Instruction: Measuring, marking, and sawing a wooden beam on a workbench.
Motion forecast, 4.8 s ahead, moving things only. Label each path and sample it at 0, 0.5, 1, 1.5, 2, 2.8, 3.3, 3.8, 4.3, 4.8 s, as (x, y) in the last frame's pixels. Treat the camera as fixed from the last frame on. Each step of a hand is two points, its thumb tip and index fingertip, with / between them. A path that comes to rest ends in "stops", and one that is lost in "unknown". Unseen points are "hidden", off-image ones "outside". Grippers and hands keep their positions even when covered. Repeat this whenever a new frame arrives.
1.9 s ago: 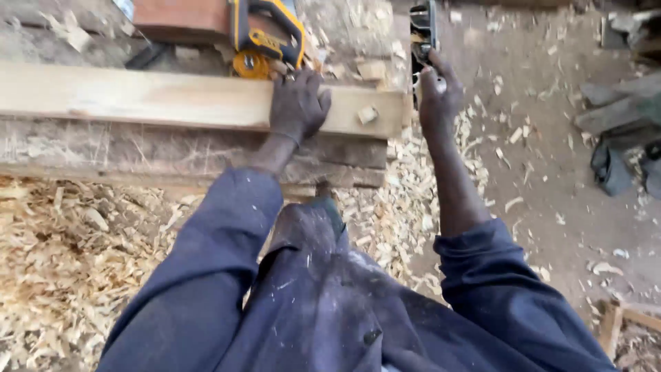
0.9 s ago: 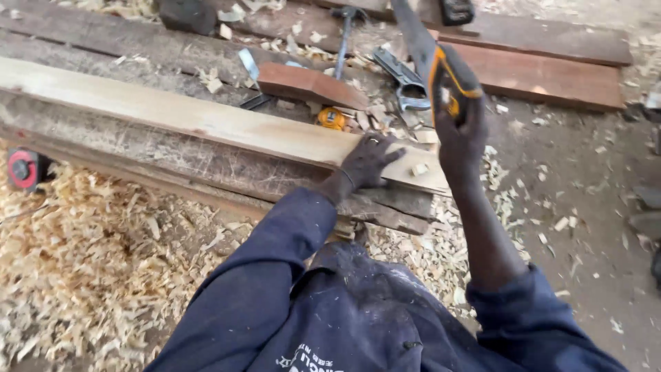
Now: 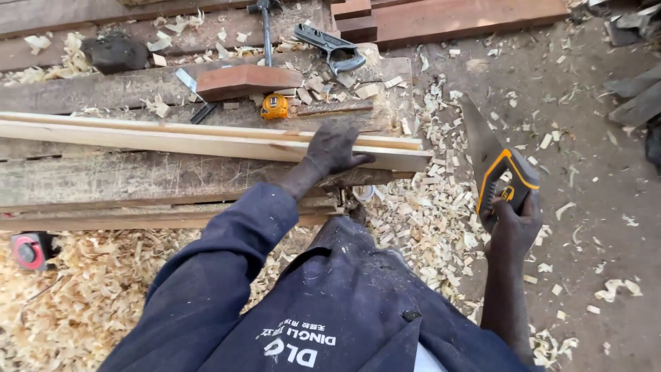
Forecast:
long pale wooden beam: (207, 142) (215, 132) (221, 134) (215, 133) (216, 134) (221, 131) (221, 132) (226, 132) (232, 132) (240, 127)
hand saw with orange and black handle: (494, 165) (527, 191) (534, 189) (497, 175) (446, 83) (418, 166) (407, 173) (403, 151) (399, 141) (398, 97)
left hand: (377, 162)/(350, 143) (382, 130)/(353, 131) (398, 123)/(372, 117) (380, 157)/(376, 114) (401, 158)/(390, 110) (385, 101)/(378, 111) (390, 95)/(380, 107) (392, 94)/(379, 109) (389, 93)/(380, 109) (349, 145)/(342, 108)
right hand: (495, 202)/(506, 195) (529, 231)/(543, 226) (533, 237)/(549, 235) (502, 213)/(512, 204) (463, 139)/(468, 130) (425, 221)/(418, 245) (412, 222)/(409, 243) (403, 186)/(401, 208) (401, 176)/(406, 164) (404, 142)/(400, 159)

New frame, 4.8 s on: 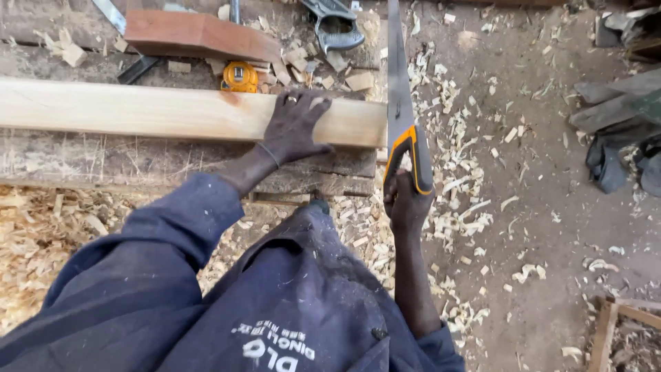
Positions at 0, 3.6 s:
hand saw with orange and black handle: (402, 119) (391, 207)
right hand: (398, 173)/(391, 193) (400, 262)/(394, 260)

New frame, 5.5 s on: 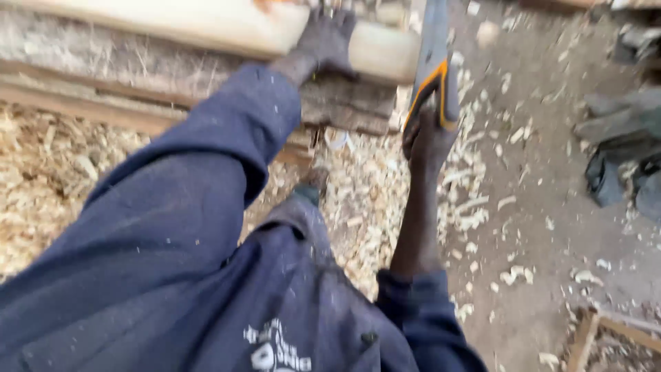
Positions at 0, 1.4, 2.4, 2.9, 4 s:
long pale wooden beam: (212, 23) (204, 9) (190, 18) stops
hand saw with orange and black handle: (434, 62) (414, 168) outside stops
reddish-brown wooden block: hidden hidden outside outside (567, 95)
left hand: (360, 73)/(353, 10) (360, 71)/(355, 15) outside outside outside
right hand: (426, 108)/(421, 130) (401, 231)/(396, 252) outside outside (480, 155)/(479, 150)

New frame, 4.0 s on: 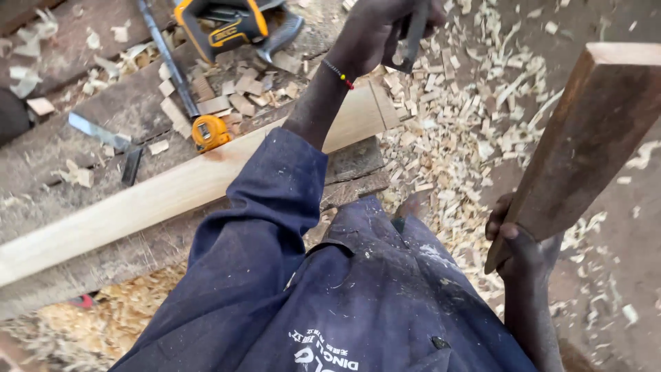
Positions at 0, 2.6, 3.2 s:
reddish-brown wooden block: (578, 145) (494, 105) (523, 100)
flat metal chisel blade: (411, 39) (447, 51) (458, 52)
left hand: outside/(431, 14) (465, 60)/(457, 56) (454, 69)/(456, 68)
right hand: (503, 228)/(503, 201) (485, 177)/(494, 169) (490, 151)/(502, 140)

